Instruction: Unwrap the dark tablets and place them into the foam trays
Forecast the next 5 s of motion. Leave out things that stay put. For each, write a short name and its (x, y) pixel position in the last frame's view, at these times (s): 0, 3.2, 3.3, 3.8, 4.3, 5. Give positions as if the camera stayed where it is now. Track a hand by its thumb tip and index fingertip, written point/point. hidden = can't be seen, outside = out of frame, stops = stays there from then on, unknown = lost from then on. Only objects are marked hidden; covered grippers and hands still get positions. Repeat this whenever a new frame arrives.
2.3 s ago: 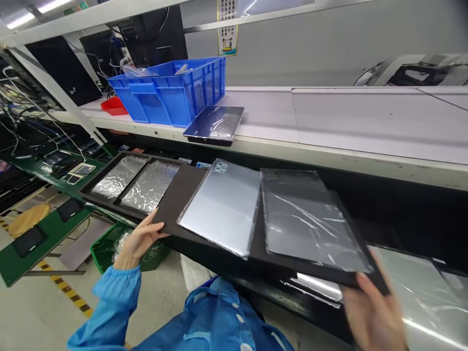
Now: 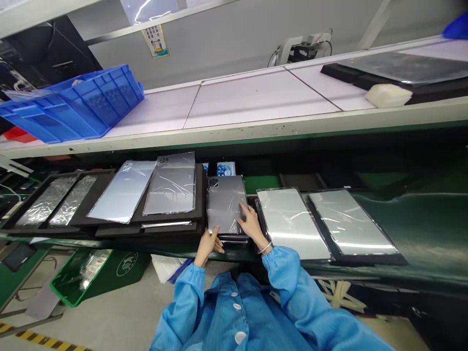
left hand: (220, 223)/(215, 224) outside outside (451, 187)/(435, 183) outside outside
right hand: (238, 217)/(240, 203) outside outside unknown

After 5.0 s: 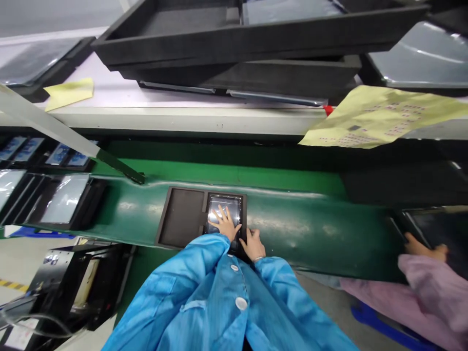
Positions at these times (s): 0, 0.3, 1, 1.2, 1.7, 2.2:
black two-slot foam tray: (203, 218) (204, 219) (185, 229) (185, 229) (185, 229) (191, 233)
gray tablet in wrinkled plastic: (224, 214) (223, 217) (207, 223) (211, 227) (228, 233) (217, 227)
left hand: (239, 222)/(227, 207) (240, 227)/(228, 203) (194, 217)/(194, 205) (198, 222)/(202, 210) (214, 226)/(202, 209) (193, 244)/(186, 231)
right hand: (242, 241)/(244, 230) (242, 240)/(246, 226) (235, 224)/(239, 209) (236, 226)/(239, 208) (241, 224)/(245, 216) (228, 222)/(231, 218)

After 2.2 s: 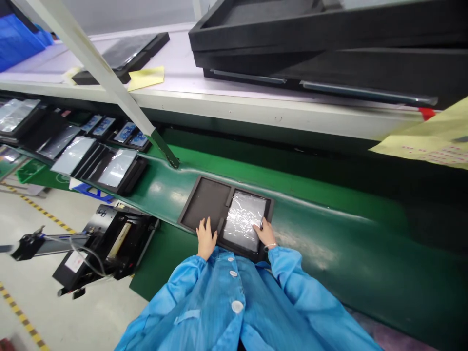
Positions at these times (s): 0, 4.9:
black two-slot foam tray: (225, 215) (158, 191)
gray tablet in wrinkled plastic: (244, 219) (173, 160)
left hand: (213, 231)/(209, 218) (191, 163)/(187, 160)
right hand: (252, 220)/(255, 217) (243, 224)/(242, 219)

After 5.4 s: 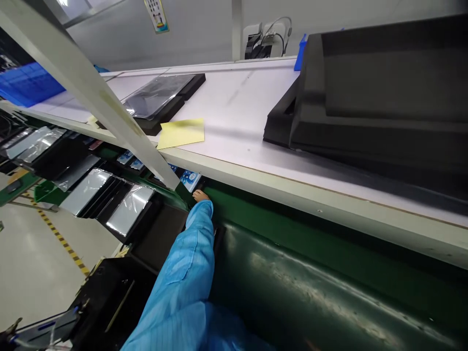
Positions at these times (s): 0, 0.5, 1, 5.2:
black two-slot foam tray: (179, 179) (209, 189) (289, 258) hidden
pair of dark plastic-sleeved tablets: (186, 179) (209, 188) (288, 254) outside
left hand: (206, 195)/(200, 191) (236, 212)/(231, 206) outside/(325, 334) outside/(297, 339)

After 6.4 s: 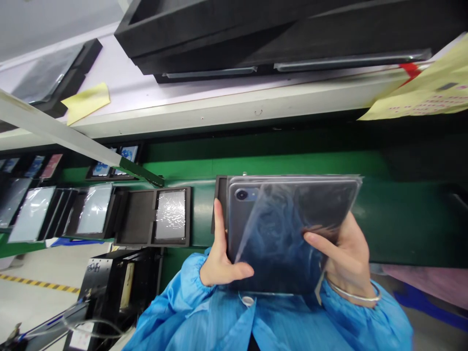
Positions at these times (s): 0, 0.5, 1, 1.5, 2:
pair of dark plastic-sleeved tablets: (287, 236) (280, 252) (283, 265) (276, 261) (279, 267)
right hand: (300, 234)/(316, 206) (301, 257)/(310, 218) (329, 273)/(316, 253) (315, 270)/(300, 252) (320, 293)/(337, 267)

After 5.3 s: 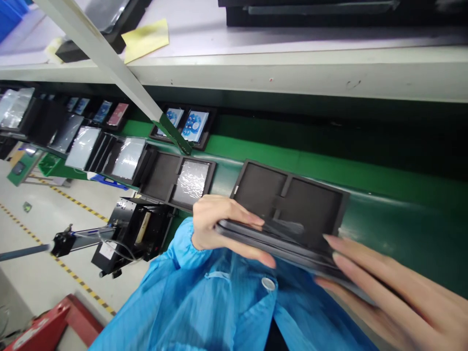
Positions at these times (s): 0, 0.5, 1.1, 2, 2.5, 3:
pair of dark plastic-sleeved tablets: (292, 252) (320, 257) (340, 278) (385, 268) (399, 291) hidden
left hand: (283, 270)/(256, 225) (271, 245)/(275, 215) (274, 252)/(282, 242) (262, 231)/(267, 215) (268, 254)/(282, 238) (267, 194)/(281, 200)
right hand: (322, 272)/(328, 253) (359, 259)/(338, 242) (355, 267)/(337, 250) (358, 232)/(356, 243) (357, 246)/(349, 244) unknown

